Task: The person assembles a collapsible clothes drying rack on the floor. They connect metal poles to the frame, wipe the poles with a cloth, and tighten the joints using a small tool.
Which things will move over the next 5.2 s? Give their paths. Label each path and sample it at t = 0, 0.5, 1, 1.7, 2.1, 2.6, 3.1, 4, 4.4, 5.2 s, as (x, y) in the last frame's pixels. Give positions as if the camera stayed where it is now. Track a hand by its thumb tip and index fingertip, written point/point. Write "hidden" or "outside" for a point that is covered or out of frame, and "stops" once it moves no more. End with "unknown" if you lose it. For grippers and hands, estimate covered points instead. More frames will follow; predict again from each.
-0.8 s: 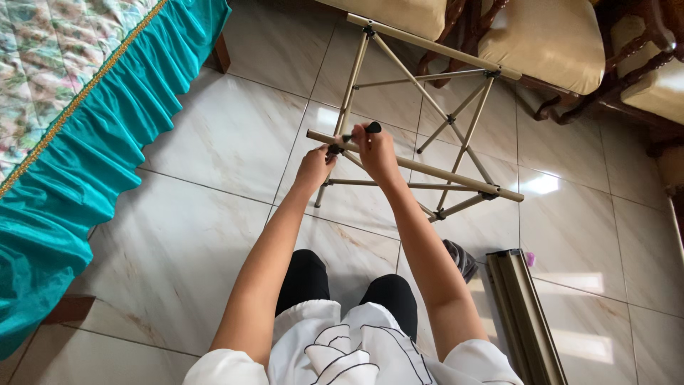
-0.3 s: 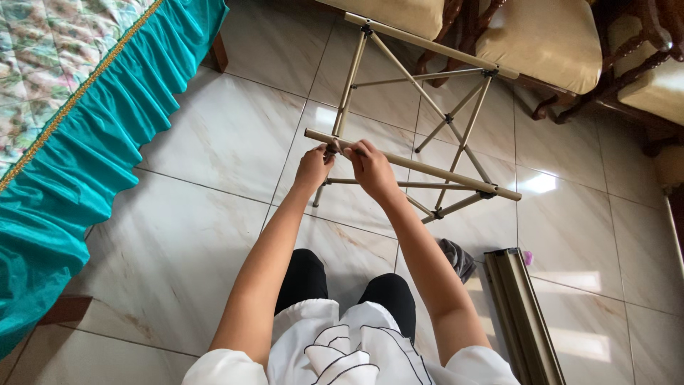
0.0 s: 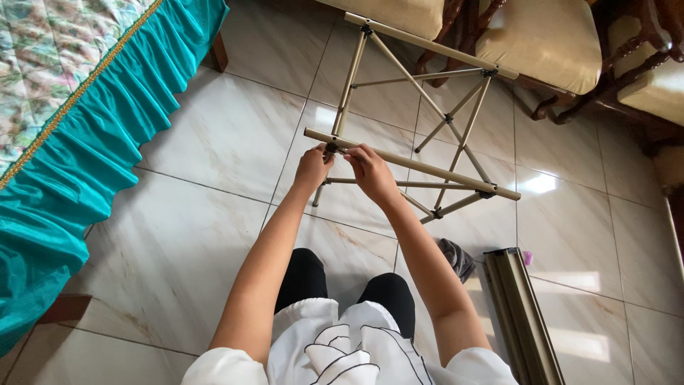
small black-handled brush: (349, 153) (350, 152) (348, 151) (354, 150) (357, 153) (359, 149) (357, 144) (365, 142) (355, 145) (359, 150)
right hand: (347, 156)/(348, 155) (349, 155)/(348, 154) (353, 153)/(351, 153) (355, 150)/(353, 151) (354, 153)/(352, 156) (358, 148)/(355, 151) (355, 144)/(353, 145) (364, 140)/(362, 140) (353, 143)/(350, 142) (357, 148)/(356, 150)

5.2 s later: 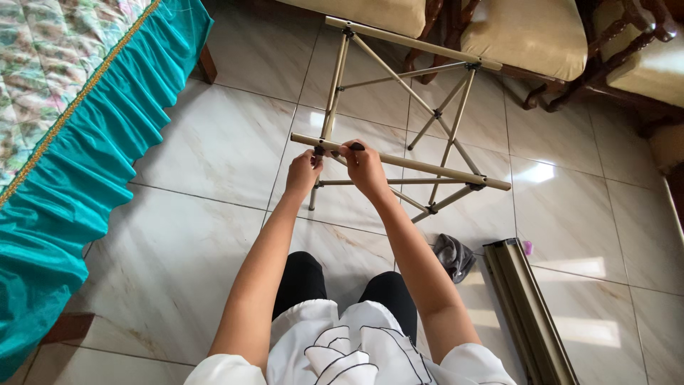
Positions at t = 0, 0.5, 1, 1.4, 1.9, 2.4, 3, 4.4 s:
tan folding metal frame: (401, 121) (397, 122) (402, 130) (402, 130) (402, 130) (402, 130) (401, 134) (412, 138)
small black-handled brush: (345, 150) (355, 158) (375, 177) (407, 173) (410, 174) (420, 176) (456, 156) (432, 190)
left hand: (322, 162)/(317, 161) (316, 163)/(310, 170) (351, 180)/(345, 181) (388, 182)/(382, 177) (401, 171)/(400, 178) (414, 174)/(414, 178) (388, 172)/(385, 156) (375, 161)/(394, 149)
right hand: (344, 148)/(343, 149) (354, 154)/(354, 156) (375, 173)/(375, 171) (414, 166)/(402, 171) (428, 177)/(417, 174) (439, 191)/(434, 187) (463, 181)/(454, 171) (439, 196)/(435, 195)

